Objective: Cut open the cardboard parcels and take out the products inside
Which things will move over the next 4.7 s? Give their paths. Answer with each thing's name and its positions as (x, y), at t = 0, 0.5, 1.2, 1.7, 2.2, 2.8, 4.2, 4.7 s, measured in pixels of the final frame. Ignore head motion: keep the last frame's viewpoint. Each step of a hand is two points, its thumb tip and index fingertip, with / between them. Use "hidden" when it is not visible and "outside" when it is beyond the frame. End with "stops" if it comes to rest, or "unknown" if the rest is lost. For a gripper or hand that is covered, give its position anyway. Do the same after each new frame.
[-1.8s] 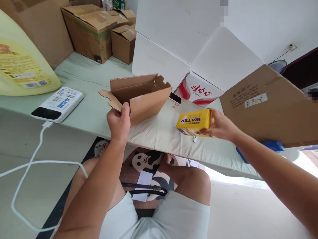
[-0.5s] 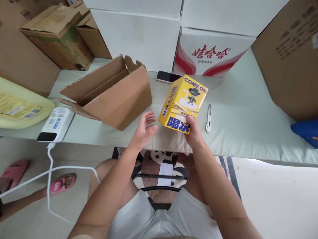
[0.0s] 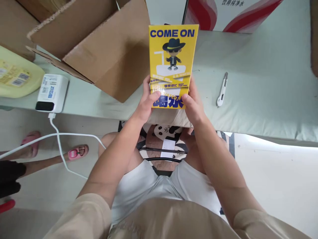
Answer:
yellow cartoon product box: (171, 66) (175, 65) (286, 75) (274, 77) (278, 43) (281, 9) (270, 0) hidden
plain open cardboard carton: (97, 46) (97, 46) (97, 46) (97, 46) (97, 46) (97, 46) outside (301, 7)
left hand: (160, 88)/(163, 78) (160, 89)/(160, 76) (168, 105)/(172, 90) (173, 107)/(175, 103) (173, 102)/(163, 106) (170, 98)/(160, 101) (158, 106)/(147, 113) (167, 101)/(156, 104)

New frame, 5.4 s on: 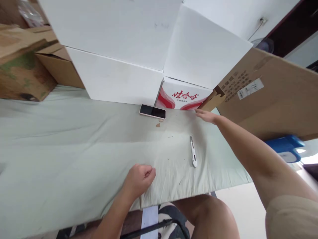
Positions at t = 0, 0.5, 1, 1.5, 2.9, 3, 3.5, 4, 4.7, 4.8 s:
cardboard parcel with green print: (22, 70) (22, 70) (31, 76) (44, 82) (158, 164) (156, 164) (156, 163) (155, 161) (157, 158) (155, 157)
white utility knife: (193, 151) (193, 151) (193, 151) (193, 151) (219, 176) (207, 217) (166, 185) (157, 215) (224, 201) (204, 183)
left hand: (153, 170)/(143, 179) (125, 203)/(124, 215) (104, 225)/outside (103, 214)/outside (110, 174)/(106, 158) (107, 179)/(106, 159) (112, 175)/(109, 157) (111, 178)/(109, 156) (110, 174)/(107, 155) (108, 176)/(107, 155)
right hand: (195, 114)/(194, 111) (101, 128)/(94, 119) outside outside/(13, 80) (204, 180)/(209, 165) (179, 185)/(194, 173) (151, 166)/(144, 159) (145, 178)/(138, 172) (213, 176)/(209, 165) (202, 169)/(202, 161)

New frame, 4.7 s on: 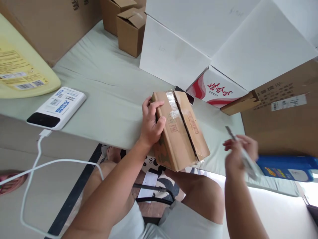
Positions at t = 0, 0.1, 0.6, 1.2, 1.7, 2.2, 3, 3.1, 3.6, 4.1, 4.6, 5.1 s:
cardboard parcel with green print: (179, 130) (178, 129) (176, 129) (189, 125) (194, 144) (195, 139) (196, 143) (192, 140) (189, 136) (190, 136) (192, 133) (188, 128)
white utility knife: (243, 154) (221, 151) (213, 140) stops
pale blue and white product box: hidden hidden hidden (194, 124) (194, 124) (194, 124) (184, 134) (184, 132) (182, 136) (183, 129) (193, 128) (196, 123)
left hand: (164, 116)/(163, 104) (164, 116)/(163, 104) (167, 113)/(165, 105) (163, 120)/(169, 116) (175, 140)/(175, 146) (170, 140)/(175, 145) (164, 137)/(167, 144) (161, 135)/(169, 130) (162, 134)/(171, 124) (158, 129)/(158, 102) (158, 127)/(159, 101) (163, 125)/(162, 101)
right hand: (234, 145)/(232, 139) (219, 145)/(220, 141) (204, 155)/(207, 145) (239, 150)/(216, 137) (218, 149)/(219, 148) (209, 155)/(204, 147) (190, 142)/(180, 138) (188, 138)/(173, 130) (177, 129)/(158, 109) (194, 124)/(176, 124) (211, 154)/(200, 133) (203, 139)/(198, 108)

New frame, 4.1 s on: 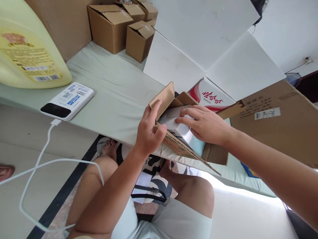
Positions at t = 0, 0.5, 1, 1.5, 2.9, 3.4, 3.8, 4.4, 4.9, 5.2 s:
cardboard parcel with green print: (186, 133) (189, 130) (186, 126) (192, 126) (193, 104) stops
pale blue and white product box: (181, 126) (190, 125) (192, 122) hidden (188, 158) (181, 165) (186, 161) (187, 152) (188, 151) (185, 151)
left hand: (161, 124)/(164, 101) (162, 122)/(164, 101) (165, 121)/(165, 101) (177, 124)/(174, 112) (185, 144)/(179, 126) (169, 138)/(174, 142) (181, 147)/(177, 141) (178, 150)/(172, 129) (180, 152)/(176, 130) (178, 151)/(173, 129)
right hand: (190, 122)/(175, 122) (203, 146)/(195, 130) (197, 135)/(194, 110) unknown

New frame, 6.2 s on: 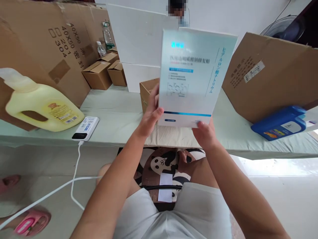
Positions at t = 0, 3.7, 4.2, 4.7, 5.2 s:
small narrow cardboard parcel: (117, 73) (117, 73) (117, 73) (115, 76) (112, 82)
left hand: (161, 109)/(162, 87) (156, 133)/(156, 128) (146, 137)/(147, 136) (141, 143)/(138, 145) (143, 139)/(138, 142)

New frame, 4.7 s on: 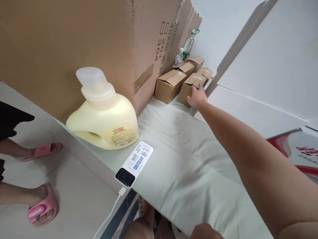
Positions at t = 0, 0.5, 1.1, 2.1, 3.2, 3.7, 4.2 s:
small narrow cardboard parcel: (191, 89) (187, 97) (290, 237) outside outside outside outside
left hand: outside outside outside/(259, 208) outside/(283, 233) outside/(280, 219) outside outside
right hand: (188, 98)/(191, 88) (187, 108)/(189, 97) outside unknown

